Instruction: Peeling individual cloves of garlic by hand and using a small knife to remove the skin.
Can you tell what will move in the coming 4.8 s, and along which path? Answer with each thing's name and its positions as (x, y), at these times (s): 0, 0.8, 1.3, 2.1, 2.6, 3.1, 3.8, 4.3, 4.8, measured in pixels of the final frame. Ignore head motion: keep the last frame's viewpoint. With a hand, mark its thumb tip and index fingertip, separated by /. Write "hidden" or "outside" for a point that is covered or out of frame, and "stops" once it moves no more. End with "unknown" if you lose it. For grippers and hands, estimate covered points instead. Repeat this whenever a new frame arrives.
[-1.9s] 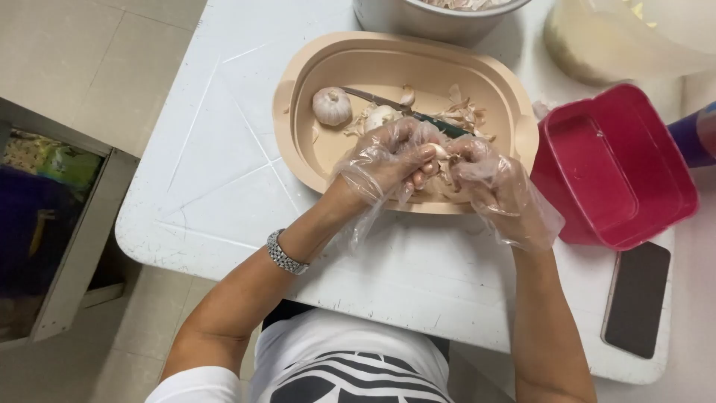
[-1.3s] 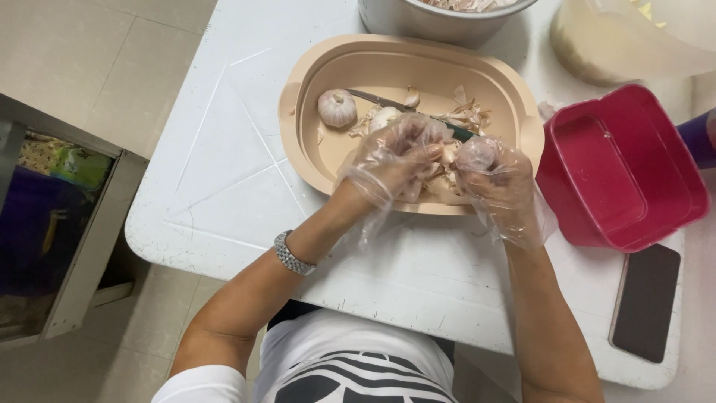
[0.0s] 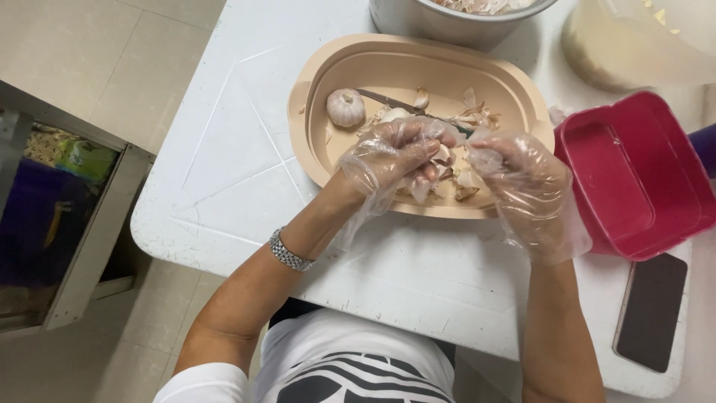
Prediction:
garlic clove: (442, 152) (447, 165) (450, 173) (444, 173) hidden hidden (451, 164) (446, 167) (452, 166)
left hand: (439, 147)/(450, 133) (440, 160)/(439, 165) (453, 172)/(449, 167) (448, 172)/(454, 164) (436, 157)/(434, 167) (444, 156)/(444, 159) (445, 148)/(448, 156) (445, 154)/(445, 159) (456, 150)/(449, 137)
right hand: (501, 173)/(502, 160) (437, 172)/(455, 174) (448, 172)/(453, 175) (482, 150)/(496, 144) (440, 194)/(437, 173) (442, 172)/(443, 159) (458, 182)/(456, 163) (446, 167)/(449, 175) (459, 158)/(462, 168)

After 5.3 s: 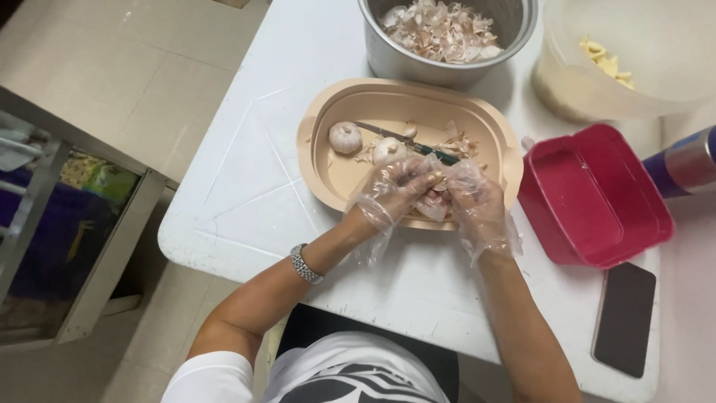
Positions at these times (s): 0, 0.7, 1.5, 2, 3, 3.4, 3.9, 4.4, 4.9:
garlic clove: (440, 184) (433, 171) (435, 174) (437, 177) (442, 177) (444, 182) (445, 177) (433, 172) (429, 165)
left hand: (441, 172)/(444, 169) (433, 169)/(441, 155) (446, 179)/(442, 171) (437, 175)/(444, 161) (442, 181)/(438, 175) (441, 180)/(440, 174) (444, 182)/(441, 170) (430, 170)/(440, 160) (422, 161)/(430, 151)
right hand: (443, 174)/(441, 182) (451, 165)/(454, 163) (452, 187)/(458, 197) (463, 173)/(460, 171) (451, 189)/(450, 184) (450, 179)/(449, 183) (455, 177)/(453, 182) (466, 172)/(468, 178) (446, 170)/(453, 163)

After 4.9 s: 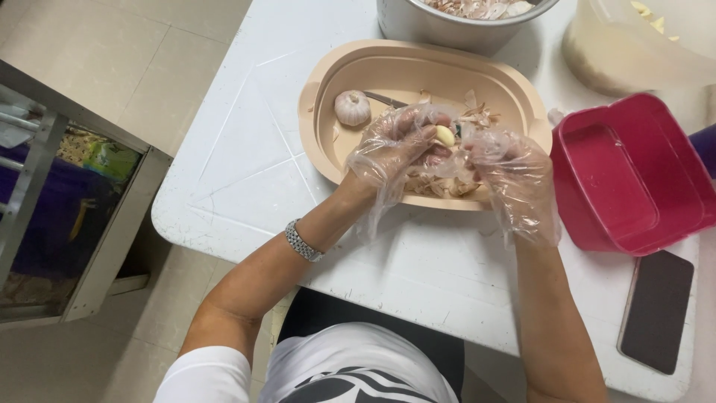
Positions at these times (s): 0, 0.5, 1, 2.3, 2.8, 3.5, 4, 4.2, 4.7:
garlic clove: (444, 135) (452, 144) (452, 150) (468, 153) (458, 152) hidden hidden hidden hidden
left hand: (436, 130)/(446, 120) (444, 140)/(450, 129) (448, 143)/(452, 136) (469, 159)/(470, 132) (468, 162)/(471, 140) (451, 145)/(450, 140) (390, 123)/(390, 65) (374, 110)/(347, 45) (368, 115)/(371, 83)
right hand: (464, 141)/(471, 134) (460, 148)/(466, 148) (465, 154)/(471, 156) (481, 149)/(477, 149) (476, 134)/(486, 141) (446, 154)/(462, 145) (661, 90)/outside (662, 100)/outside (443, 94)/(434, 92)

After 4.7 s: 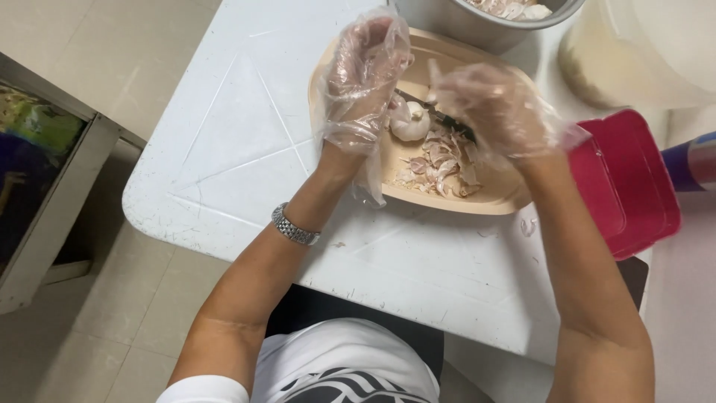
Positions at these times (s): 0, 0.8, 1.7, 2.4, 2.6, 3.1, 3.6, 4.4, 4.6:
garlic clove: hidden hidden (490, 130) (472, 122) (483, 138) hidden hidden (472, 136) (479, 131)
left hand: (387, 108)/(392, 73) (426, 107)/(426, 63) (496, 146)/(494, 129) (473, 115)/(473, 104) (485, 136)/(478, 130) (450, 140)/(472, 149) (465, 168)/(486, 152) (465, 132)/(471, 135) (466, 128)/(466, 126)
right hand: (459, 92)/(448, 89) (450, 167)/(439, 154) (468, 142)/(464, 137) (493, 133)/(487, 128) (481, 134)/(483, 144) (486, 140)/(490, 152) (515, 159)/(493, 143) (486, 141)/(487, 157) (484, 138)/(487, 149)

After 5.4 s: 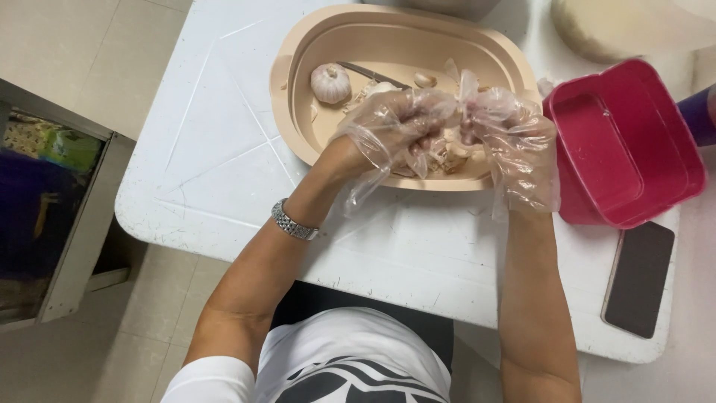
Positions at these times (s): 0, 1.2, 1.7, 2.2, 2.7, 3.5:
garlic clove: hidden hidden (454, 128) (452, 150) (445, 116) (448, 130)
left hand: (433, 123)/(445, 114) (450, 116)/(447, 114) (449, 121)/(454, 116) (449, 145)/(458, 137) (444, 109)/(453, 102) (451, 118)/(457, 104)
right hand: (468, 139)/(473, 117) (440, 119)/(455, 144) (459, 131)/(474, 137) (511, 101)/(513, 108) (455, 131)/(452, 122) (440, 119)/(445, 125)

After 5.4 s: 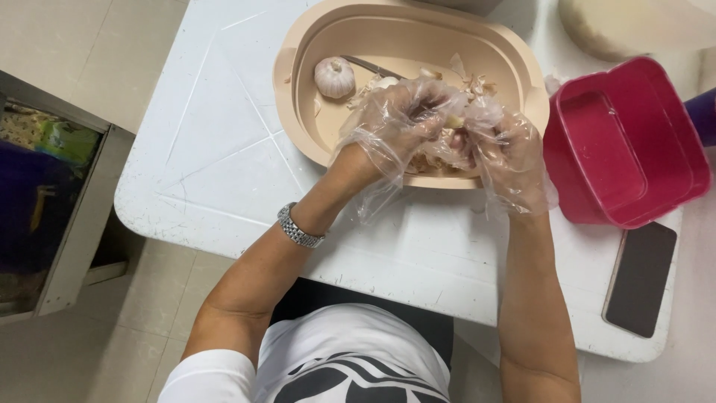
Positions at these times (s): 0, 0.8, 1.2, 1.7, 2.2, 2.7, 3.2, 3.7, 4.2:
garlic clove: (454, 120) (467, 112) (459, 115) (449, 101) (460, 115) (456, 127) (467, 119) (457, 93) (465, 114)
left hand: (452, 116)/(457, 106) (465, 112)/(460, 83) (470, 122)/(470, 102) (446, 105)/(445, 74) (460, 112)/(460, 91) (457, 119)/(459, 110) (459, 125)/(449, 109) (402, 82)/(425, 88) (462, 121)/(457, 108)
right hand: (464, 124)/(457, 125) (470, 105)/(474, 109) (471, 122)/(473, 112) (492, 113)/(507, 124) (474, 125)/(479, 118) (473, 134)/(485, 125) (491, 134)/(491, 145) (494, 127)/(495, 139) (548, 87)/(483, 103)

